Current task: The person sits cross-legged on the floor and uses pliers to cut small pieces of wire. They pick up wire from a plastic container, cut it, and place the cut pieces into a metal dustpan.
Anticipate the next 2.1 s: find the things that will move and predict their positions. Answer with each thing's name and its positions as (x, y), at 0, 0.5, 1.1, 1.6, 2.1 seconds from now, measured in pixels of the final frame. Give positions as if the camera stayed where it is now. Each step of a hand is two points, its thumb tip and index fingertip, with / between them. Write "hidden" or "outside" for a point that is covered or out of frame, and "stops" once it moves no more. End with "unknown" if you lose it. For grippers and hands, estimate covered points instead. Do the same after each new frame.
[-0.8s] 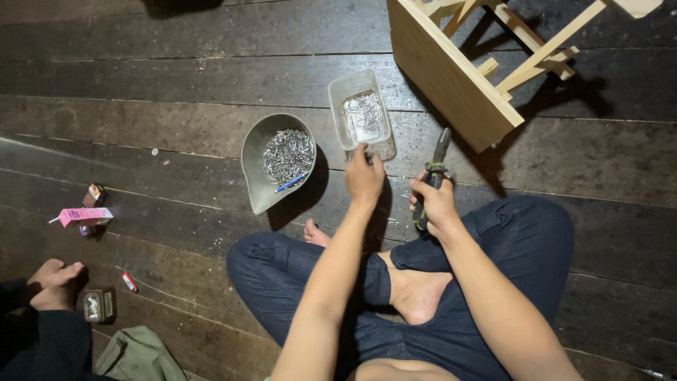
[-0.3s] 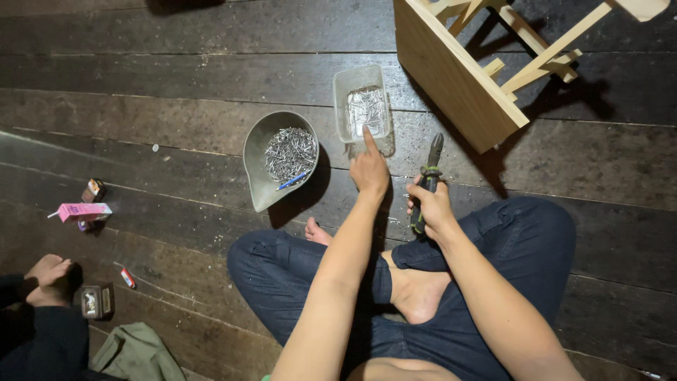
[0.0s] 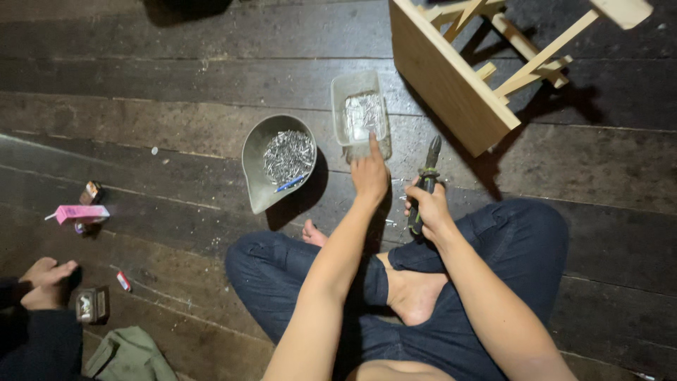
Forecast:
black and green pliers: (426, 180) (399, 184) (397, 185) (399, 186) (403, 181)
small piece of wire: hidden hidden (376, 162) (378, 161) (390, 153)
left hand: (378, 164)/(369, 133) (372, 164)/(353, 138) (374, 169)/(356, 136) (378, 167)/(366, 137) (389, 157)/(385, 137)
right hand: (404, 187)/(410, 182) (390, 208)/(389, 186) (398, 210)/(395, 177) (398, 206)/(392, 190) (397, 202)/(396, 193)

